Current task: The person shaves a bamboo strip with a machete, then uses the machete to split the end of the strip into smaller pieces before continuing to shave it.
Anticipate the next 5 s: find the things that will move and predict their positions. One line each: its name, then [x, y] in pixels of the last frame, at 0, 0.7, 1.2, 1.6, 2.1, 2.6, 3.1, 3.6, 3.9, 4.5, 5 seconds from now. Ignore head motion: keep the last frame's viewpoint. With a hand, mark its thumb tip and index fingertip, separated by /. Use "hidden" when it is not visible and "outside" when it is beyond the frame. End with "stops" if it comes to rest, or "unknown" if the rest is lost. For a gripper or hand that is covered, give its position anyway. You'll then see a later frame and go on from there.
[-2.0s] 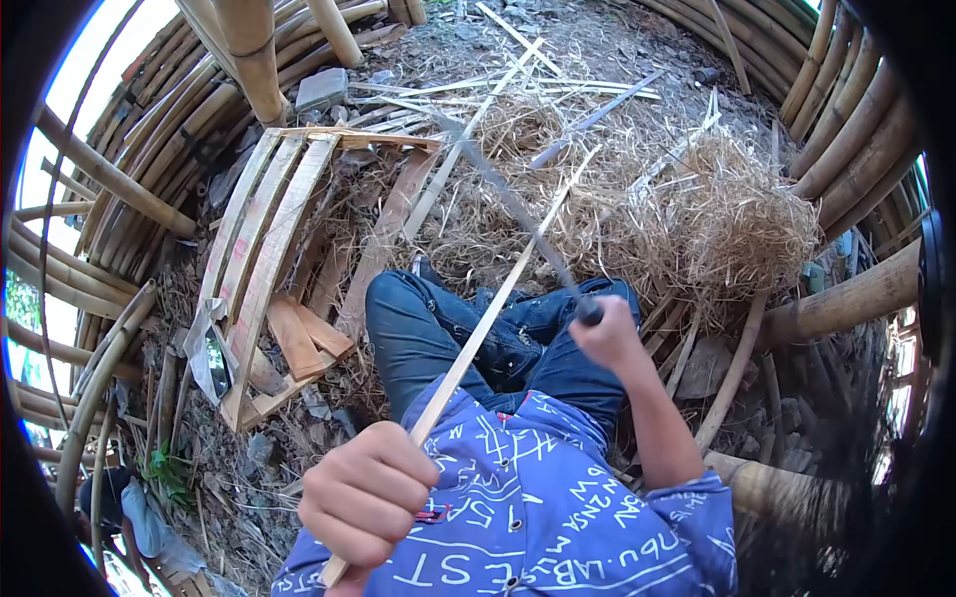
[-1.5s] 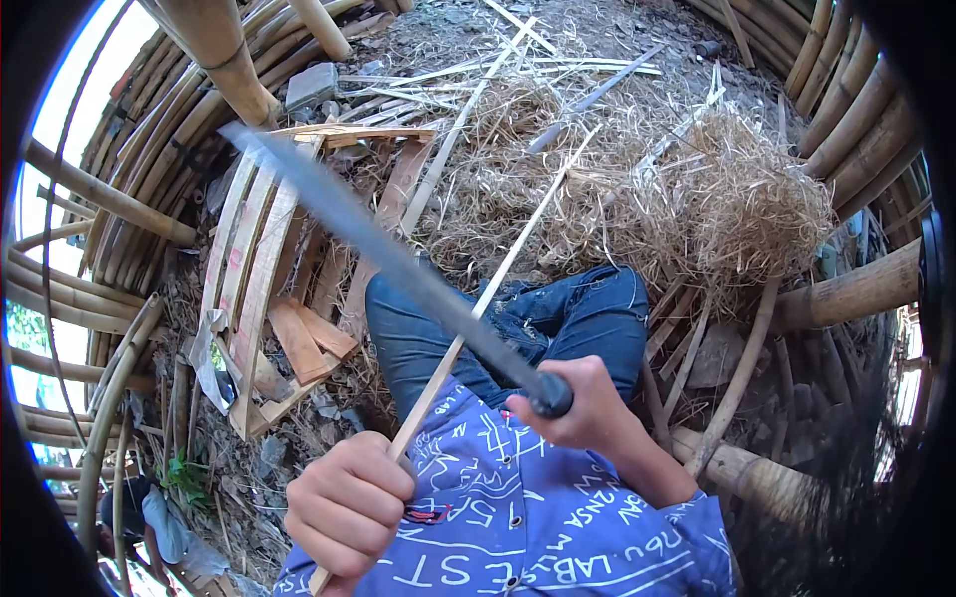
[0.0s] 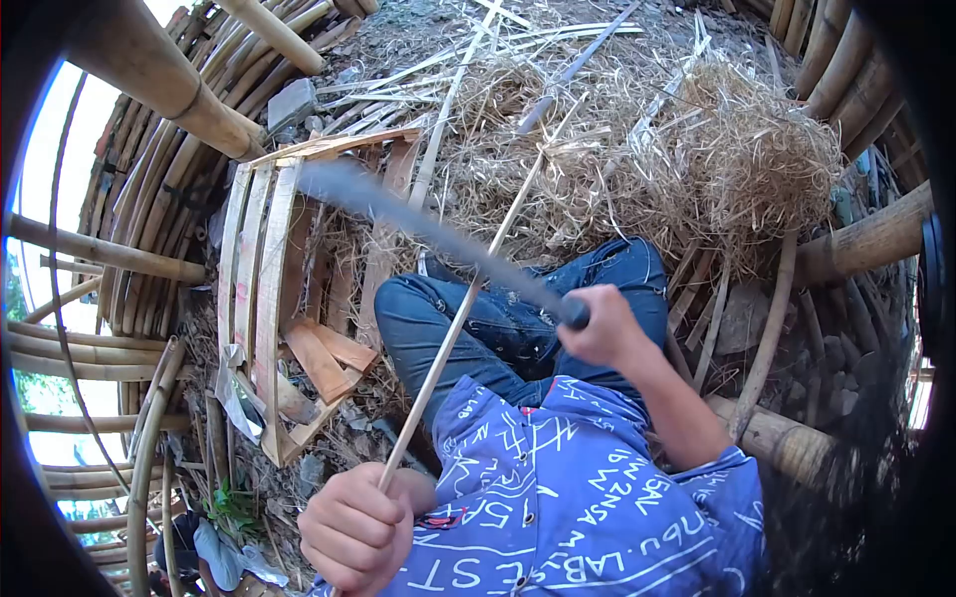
machete with black handle: [451, 243] [498, 179] [525, 155] [421, 214] [324, 364] [414, 262] [370, 279] [347, 335] [407, 263] [438, 225] [325, 350]
long pale bamboo strip: [468, 304] [481, 278] [468, 249] [469, 242] [448, 271] [427, 304] [445, 308] [444, 314] [429, 318] [445, 310] [441, 309]
left hand: outside/[366, 555] outside/[364, 557] [283, 593]/[335, 540] [266, 585]/[325, 538] [301, 569]/[315, 537] [273, 577]/[323, 526] [305, 588]/[342, 540] [328, 594]/[351, 545] [294, 585]/[341, 528] [297, 595]/[345, 535] [293, 595]/[341, 534]
right hand: [563, 323]/[571, 319] [566, 267]/[571, 265] [574, 236]/[578, 236] [532, 310]/[540, 297] [486, 375]/[491, 355] [536, 316]/[544, 309] [517, 352]/[520, 337] [510, 360]/[520, 349] [529, 320]/[537, 316] [538, 321]/[545, 313] [490, 365]/[497, 351]

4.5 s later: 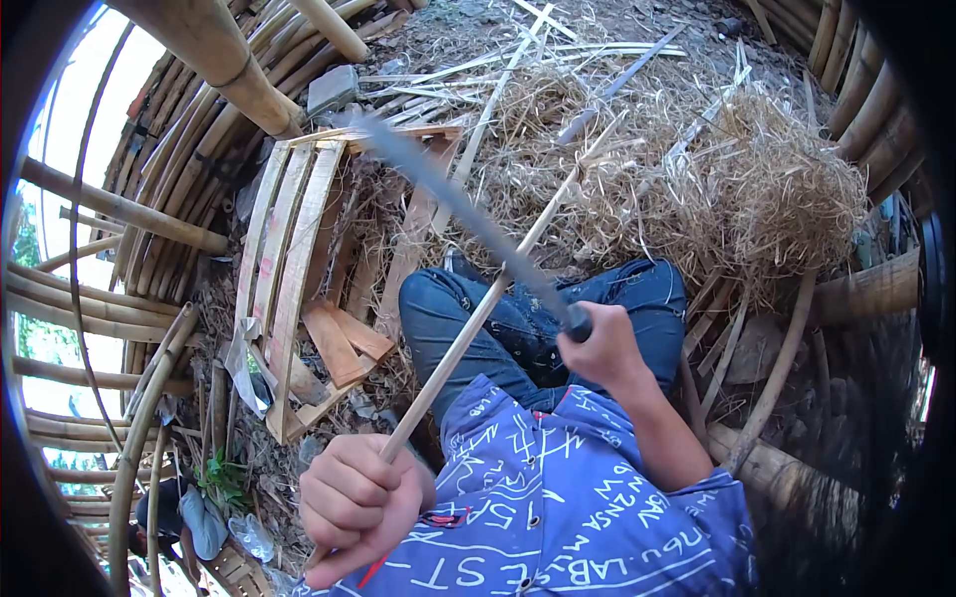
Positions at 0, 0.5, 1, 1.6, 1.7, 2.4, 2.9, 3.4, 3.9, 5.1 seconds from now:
machete with black handle: [478, 224] [353, 333] [416, 280] [461, 259] [559, 215] [329, 346] [563, 186] [394, 273] [542, 196] [455, 282]
long pale bamboo strip: [485, 306] [481, 304] [462, 303] [453, 297] [455, 288] [474, 308] [458, 314] [481, 311] [488, 298] [501, 302]
left hand: [298, 573]/[356, 517] [294, 574]/[351, 516] [272, 553]/[332, 502] [255, 543]/[316, 498] [241, 538]/[302, 498] [283, 572]/[342, 516] [283, 567]/[345, 514] [305, 571]/[359, 522] [317, 568]/[341, 522] outside/[366, 550]
right hand: [564, 328]/[571, 322] [515, 365]/[523, 353] [543, 330]/[554, 328] [574, 313]/[580, 309] [611, 304]/[616, 303] [501, 357]/[508, 336] [604, 274]/[611, 277] [541, 355]/[555, 349] [606, 287]/[617, 288] [585, 337]/[600, 332]

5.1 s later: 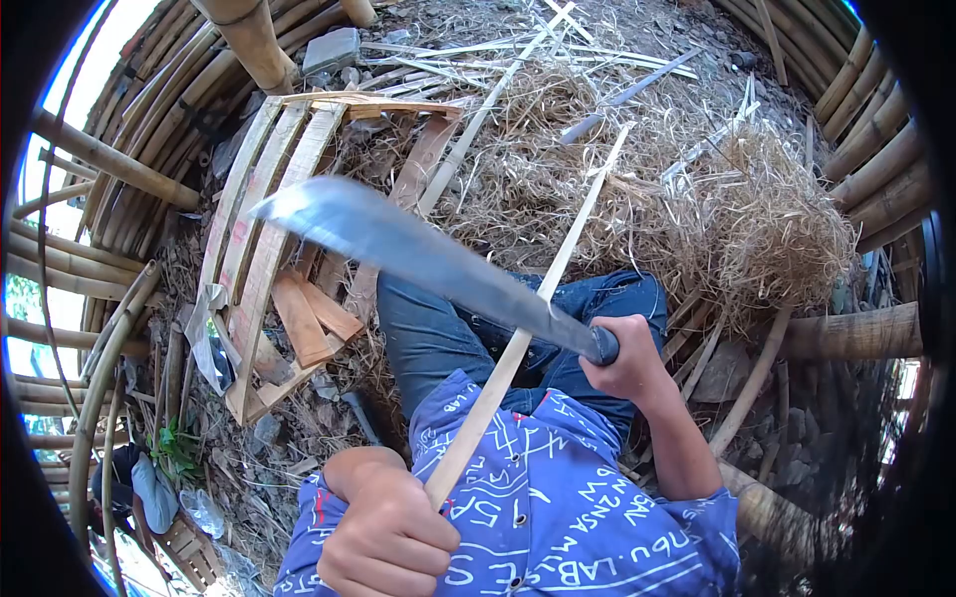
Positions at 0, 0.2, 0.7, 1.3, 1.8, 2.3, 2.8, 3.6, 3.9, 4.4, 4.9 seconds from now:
machete with black handle: [456, 275] [606, 218] [531, 208] [567, 204] [555, 189] [601, 186] [474, 211] [428, 236] [410, 247] [454, 230] [554, 293]
long pale bamboo strip: [533, 313] [541, 308] [559, 293] [560, 309] [544, 307] [585, 319] [573, 300] [537, 326] [457, 344] [409, 418] [359, 503]
left hand: outside/[376, 578] outside/[383, 581] outside/[381, 586] outside/[363, 573] outside/[364, 556] outside/[381, 585] outside/[379, 562] outside/[351, 543] [250, 536]/[299, 488] [353, 569]/[295, 510] [244, 574]/[267, 475]
right hand: [585, 348]/[600, 345] [629, 313]/[637, 321] [581, 339]/[595, 345] [616, 304]/[623, 307] [596, 311]/[603, 311] [632, 276]/[634, 275] [593, 296]/[595, 286] [536, 362]/[544, 353] [476, 401]/[495, 399] [493, 407]/[513, 406] [514, 438]/[523, 442]

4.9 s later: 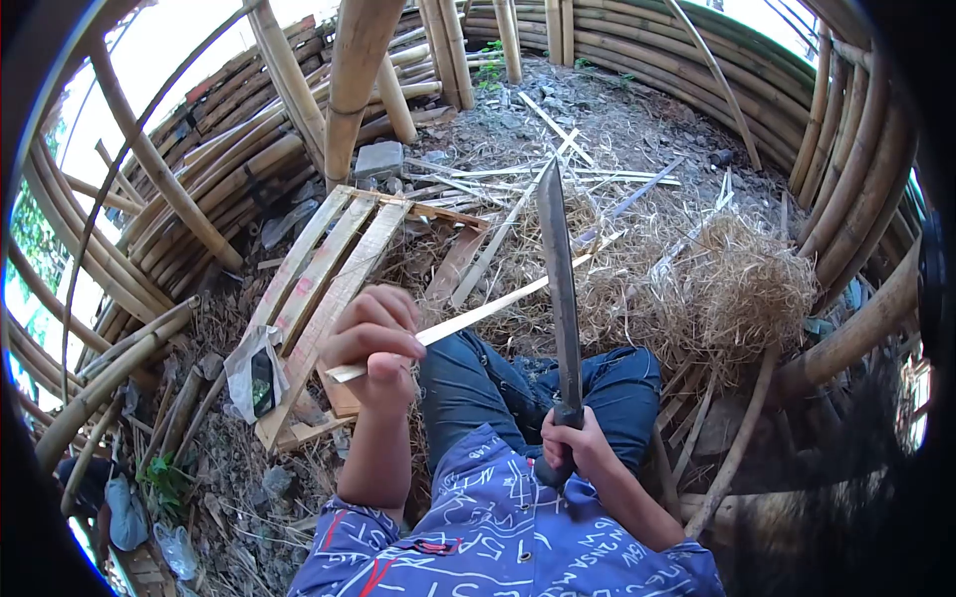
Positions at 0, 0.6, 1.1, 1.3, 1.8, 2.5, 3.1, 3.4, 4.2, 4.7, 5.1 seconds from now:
machete with black handle: [565, 313] [555, 393] [473, 343] [436, 333] [460, 335] [498, 351] [608, 308] [569, 294] [434, 353] [504, 322] [599, 292]
long pale bamboo strip: [493, 307] [590, 337] [554, 287] [562, 308] [591, 315] [643, 348] [593, 311] [576, 314] [580, 295] [567, 300] [554, 297]
left hand: [388, 373]/[407, 343] [458, 515]/[473, 467] [411, 468]/[439, 456] [397, 483]/[439, 484] [486, 506]/[492, 487] [581, 545]/[550, 498] [490, 480]/[481, 456] [471, 466]/[472, 477] [441, 459]/[457, 432] [455, 437]/[451, 432] [440, 427]/[435, 424]
right hand: [541, 425]/[548, 431] [559, 447]/[571, 446] [562, 414]/[570, 408] [556, 403]/[565, 392] [570, 414]/[582, 411] [593, 426]/[605, 423] [609, 383]/[614, 390] [594, 373]/[604, 380] [565, 401]/[575, 390] [585, 382]/[594, 379] [606, 367]/[611, 374]

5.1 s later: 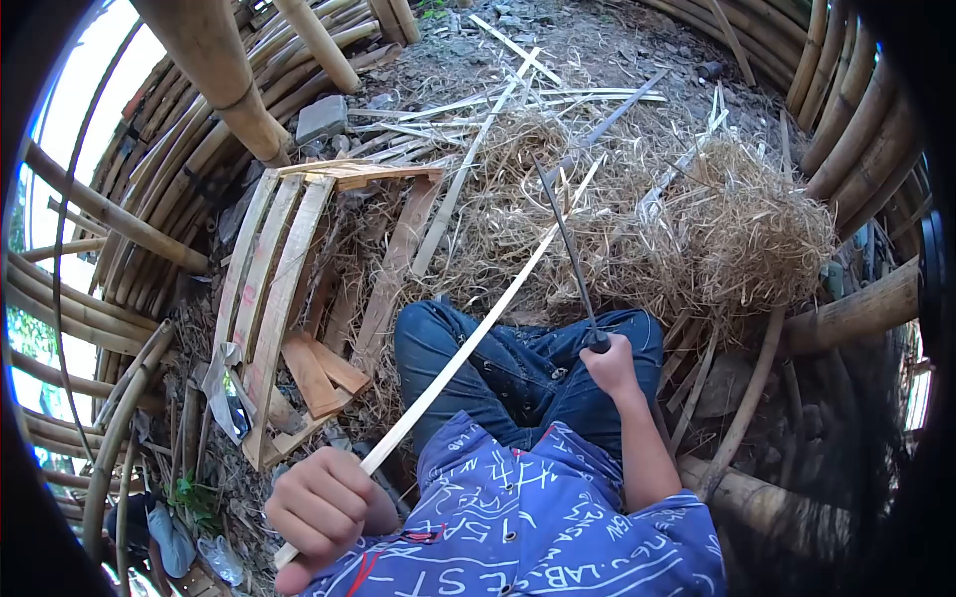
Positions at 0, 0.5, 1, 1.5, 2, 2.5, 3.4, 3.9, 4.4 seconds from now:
machete with black handle: [572, 254] [358, 388] [498, 280] [549, 254] [436, 314] [537, 252] [587, 249] [565, 269] [522, 291]
long pale bamboo strip: [471, 345] [530, 337] [501, 348] [508, 344] [514, 328] [528, 327] [553, 324] [446, 302] [480, 350]
left hand: [307, 585]/[331, 537] outside/[357, 566] [331, 578]/[349, 552] outside/[350, 558] outside/[340, 542] outside/[344, 552] outside/[419, 520] [229, 445]/[304, 433] [296, 497]/[360, 476]
right hand: [586, 347]/[593, 353] [528, 431]/[540, 416] [565, 375]/[575, 376] [570, 354]/[580, 361] [548, 378]/[559, 370] [573, 356]/[580, 356] [584, 341]/[588, 351] [567, 361]/[574, 369] [529, 410]/[546, 413]

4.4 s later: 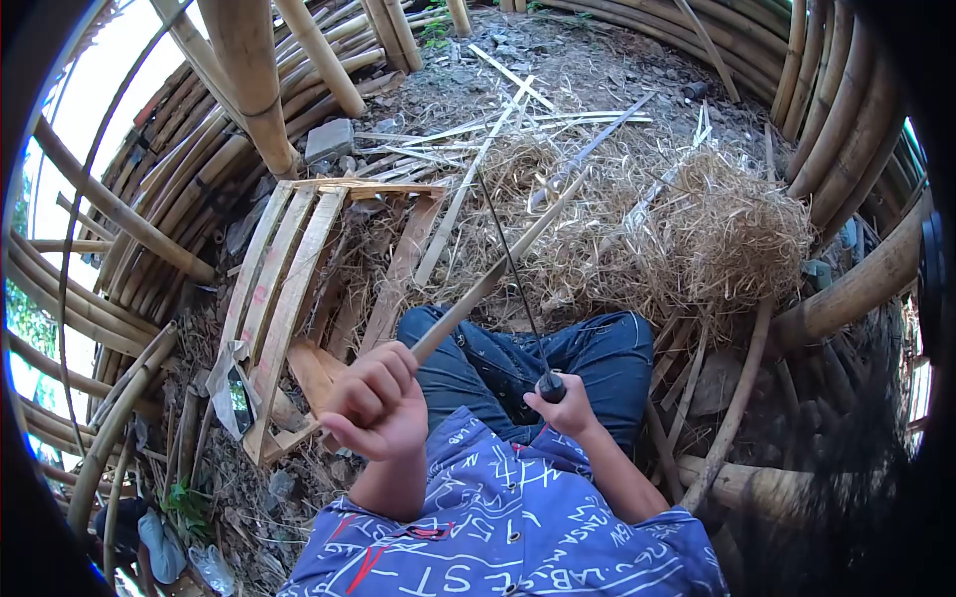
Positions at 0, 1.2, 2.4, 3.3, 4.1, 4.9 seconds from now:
machete with black handle: [517, 284] [451, 289] [411, 309] [527, 262] [483, 279] [507, 288]
long pale bamboo strip: [481, 290] [514, 309] [525, 299] [524, 304] [505, 325] [537, 331]
left hand: [312, 416]/[371, 413] [413, 448]/[410, 443] [411, 437]/[409, 443] [454, 480]/[422, 448] [409, 543]/[431, 435] [481, 579]/[441, 487]
right hand: [526, 393]/[542, 397] [527, 386]/[541, 385] [518, 389]/[523, 380] [545, 365]/[555, 368] [518, 420]/[541, 412] [551, 390]/[559, 393]

